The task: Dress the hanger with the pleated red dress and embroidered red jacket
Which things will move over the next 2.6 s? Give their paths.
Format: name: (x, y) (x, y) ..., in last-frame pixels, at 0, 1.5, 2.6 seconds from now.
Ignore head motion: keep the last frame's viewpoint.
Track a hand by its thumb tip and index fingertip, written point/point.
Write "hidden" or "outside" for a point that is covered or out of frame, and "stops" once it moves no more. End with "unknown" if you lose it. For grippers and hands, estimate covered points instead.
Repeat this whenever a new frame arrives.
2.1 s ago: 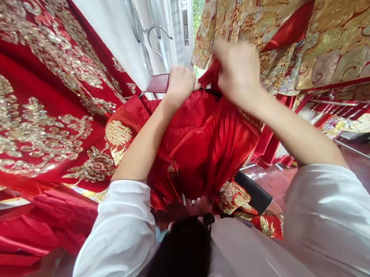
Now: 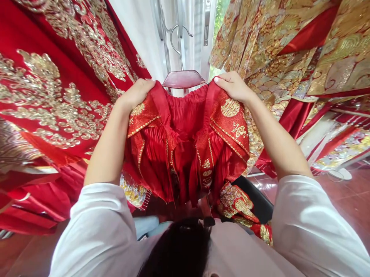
dark red hanger with metal hook: (184, 79) (173, 81) (185, 84)
left hand: (162, 80)/(156, 96) (207, 82)/(204, 80) (199, 82)/(207, 72)
right hand: (210, 79)/(223, 89) (208, 110)/(206, 107) (226, 94)/(232, 104)

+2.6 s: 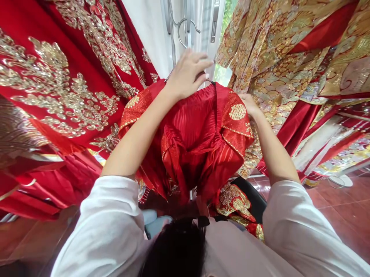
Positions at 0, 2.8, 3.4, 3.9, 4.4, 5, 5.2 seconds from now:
dark red hanger with metal hook: (191, 79) (189, 76) (189, 76) (189, 76) (189, 76) (185, 75) (184, 75)
left hand: (205, 78)/(214, 68) (156, 96)/(143, 103) (168, 89)/(163, 87) (164, 90)/(158, 92) (190, 161)/(189, 163) (209, 90)/(214, 83) (213, 81)/(212, 84)
right hand: (232, 92)/(237, 102) (218, 84)/(215, 86) (219, 88)/(218, 89) (232, 86)/(232, 92) (214, 126)/(214, 123) (233, 92)/(235, 78) (221, 87)/(219, 85)

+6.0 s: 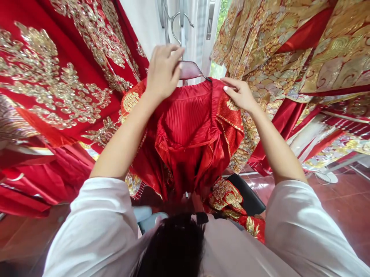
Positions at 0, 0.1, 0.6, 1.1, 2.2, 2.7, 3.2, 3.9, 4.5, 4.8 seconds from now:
pleated red dress with gold trim: (186, 138) (185, 137) (184, 137) (186, 132) (182, 120) (185, 128) (184, 125) (186, 122) (185, 123) (184, 124)
left hand: (181, 67)/(184, 48) (169, 71)/(169, 58) (161, 79)/(153, 91) (157, 89)/(154, 85) (177, 143)/(176, 137) (177, 158)/(179, 157) unknown
right hand: (220, 88)/(219, 84) (222, 87)/(220, 87) (232, 83)/(234, 97) (224, 90)/(222, 88) (170, 133)/(180, 138) (187, 152)/(187, 156) (194, 154)/(193, 163) (178, 171)/(179, 173) (180, 165)/(182, 171) (181, 151)/(180, 157)

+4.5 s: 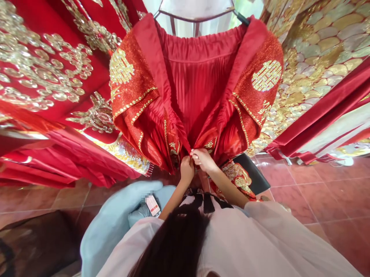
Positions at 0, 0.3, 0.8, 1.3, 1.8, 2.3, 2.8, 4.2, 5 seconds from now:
left hand: (190, 160)/(194, 162) (192, 153)/(192, 154) (194, 142)/(194, 143) (191, 142)/(192, 145) (193, 145)/(193, 146) (191, 146)/(191, 149) (180, 132)/(186, 137) (194, 124)/(185, 126) (151, 136)/(159, 140)
right hand: (190, 151)/(192, 156) (192, 137)/(191, 143) (193, 138)/(193, 145) (191, 121)/(187, 124) (192, 115)/(188, 123) (192, 128)/(197, 139) (187, 133)/(190, 137) (190, 139)/(189, 143) (188, 140)/(187, 144)

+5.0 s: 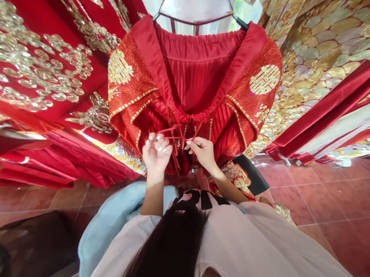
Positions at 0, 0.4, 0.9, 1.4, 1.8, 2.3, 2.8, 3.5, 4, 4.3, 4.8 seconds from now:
pleated red dress with gold trim: (194, 100) (194, 95) (194, 97) (191, 102) (192, 104) (193, 106) (194, 111) (194, 115) (194, 113) stops
left hand: (150, 137)/(159, 141) (122, 144)/(136, 142) (176, 146)/(177, 135) (197, 134)/(191, 141) (163, 117)/(162, 125) (200, 123)/(197, 121) (194, 110)/(189, 120) (154, 59)/(149, 72) unknown
right hand: (187, 141)/(186, 145) (195, 141)/(193, 146) (191, 143)/(190, 145) (202, 135)/(202, 134) (213, 119)/(211, 119) (208, 122)/(206, 126) (196, 110)/(202, 116) (230, 78)/(230, 80) (216, 73)/(225, 76) (209, 73)/(210, 76) (195, 68)/(189, 71)

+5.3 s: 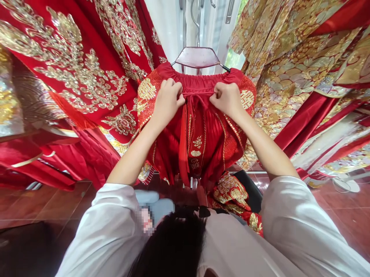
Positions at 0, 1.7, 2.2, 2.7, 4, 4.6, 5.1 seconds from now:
pleated red dress with gold trim: (195, 123) (196, 121) (192, 112) (189, 108) stops
gold-embroidered red jacket: (234, 198) (234, 198) (234, 198) (234, 198) (183, 157) (147, 146) (155, 138)
left hand: (186, 95)/(182, 97) (164, 69)/(158, 79) unknown
right hand: (211, 96)/(211, 97) (247, 68)/(244, 85) (246, 77)/(244, 84) (236, 168)/(231, 163) (198, 132)/(201, 131) (145, 94)/(152, 93) (153, 90)/(168, 97)

